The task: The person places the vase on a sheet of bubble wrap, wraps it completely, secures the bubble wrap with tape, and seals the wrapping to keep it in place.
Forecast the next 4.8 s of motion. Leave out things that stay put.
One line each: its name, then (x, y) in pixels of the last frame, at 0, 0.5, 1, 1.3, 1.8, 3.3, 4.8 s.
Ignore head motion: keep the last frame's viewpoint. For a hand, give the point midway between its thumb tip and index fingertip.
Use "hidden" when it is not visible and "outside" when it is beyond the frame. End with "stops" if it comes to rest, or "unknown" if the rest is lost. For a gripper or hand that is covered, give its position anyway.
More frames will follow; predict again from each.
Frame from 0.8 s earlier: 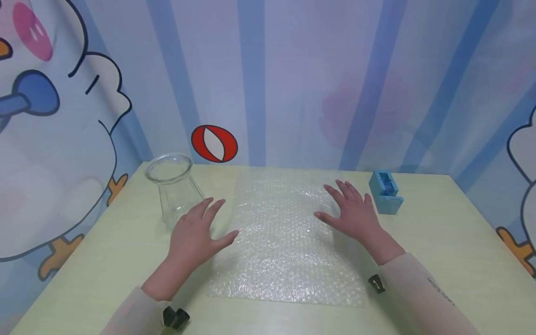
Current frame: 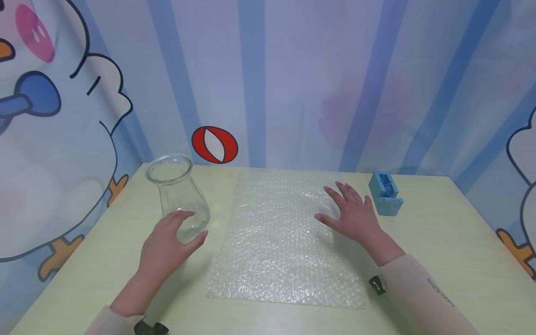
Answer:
clear glass vase: (179, 197) (179, 197) (179, 197) (179, 197) (179, 198) hidden (208, 189)
left hand: (204, 219) (182, 220) (177, 210) (178, 206) (182, 205) unknown

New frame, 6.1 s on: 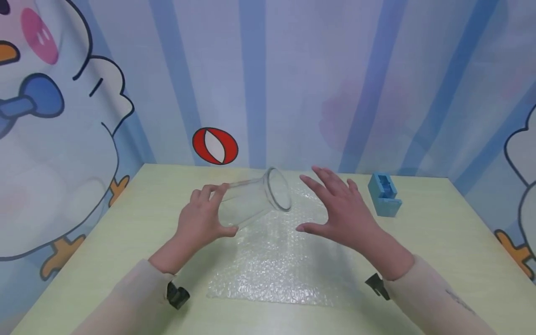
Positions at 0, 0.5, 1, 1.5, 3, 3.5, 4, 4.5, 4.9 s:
clear glass vase: (249, 199) (260, 202) (268, 207) (274, 209) (279, 213) (281, 213) (283, 213) (283, 220) (284, 230)
left hand: (235, 204) (243, 204) (249, 206) (255, 208) (267, 211) (271, 212) (274, 211) (274, 216) (274, 223)
right hand: (299, 199) (294, 200) (288, 201) (282, 206) (283, 212) (289, 214) (293, 214) (294, 219) (295, 227)

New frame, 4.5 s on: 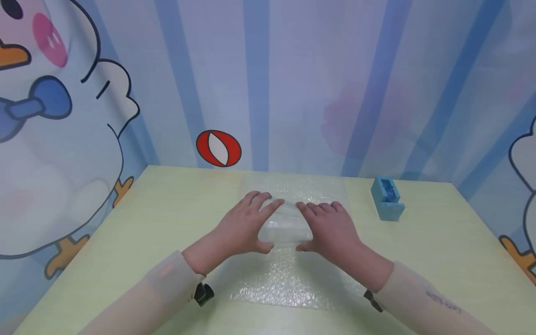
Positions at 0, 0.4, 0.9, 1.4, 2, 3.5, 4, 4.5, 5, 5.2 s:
clear glass vase: (286, 222) (287, 233) (287, 243) (287, 248) stops
left hand: (277, 219) (277, 226) (277, 235) (279, 240) (280, 242) (241, 260) (240, 271) (241, 271) stops
right hand: (297, 222) (297, 230) (298, 240) (300, 245) stops

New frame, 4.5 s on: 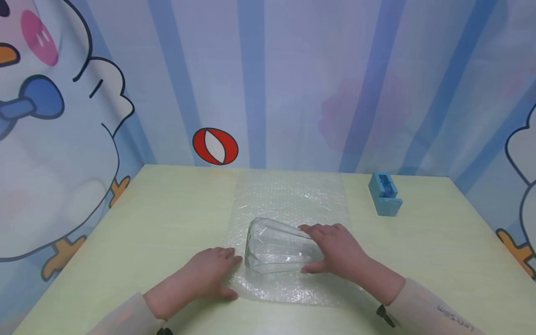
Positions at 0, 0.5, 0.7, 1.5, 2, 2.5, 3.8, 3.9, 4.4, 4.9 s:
clear glass vase: (285, 248) (285, 247) (285, 247) (285, 246) (286, 246) (285, 246) (286, 242) (286, 242) (286, 239) (287, 235)
left hand: (239, 269) (240, 269) (243, 269) (277, 251) (281, 248) (281, 247) (281, 243) (281, 242) (282, 239) (283, 235)

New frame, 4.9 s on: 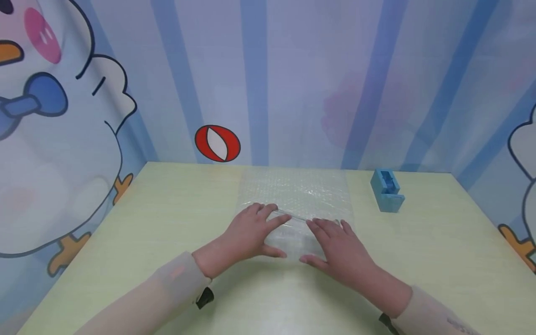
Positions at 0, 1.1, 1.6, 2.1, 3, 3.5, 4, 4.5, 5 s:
clear glass vase: (290, 232) (291, 230) (291, 229) (291, 229) (291, 228) (291, 228) (291, 230) (290, 237) (290, 243)
right hand: (303, 234) (301, 227) (302, 225) (303, 223) (302, 218) (302, 219) (301, 221) (301, 226) (300, 232)

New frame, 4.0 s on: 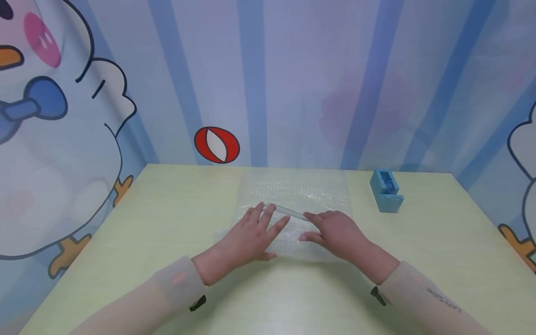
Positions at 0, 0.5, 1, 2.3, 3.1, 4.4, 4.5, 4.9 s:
clear glass vase: (290, 231) (289, 238) (289, 244) (289, 233) stops
sheet of bubble wrap: (291, 222) (291, 229) (291, 234) (291, 226) stops
left hand: (280, 233) (279, 238) (280, 241) (279, 215) stops
right hand: (300, 222) (299, 227) (299, 232) (305, 218) (302, 235) (298, 219) stops

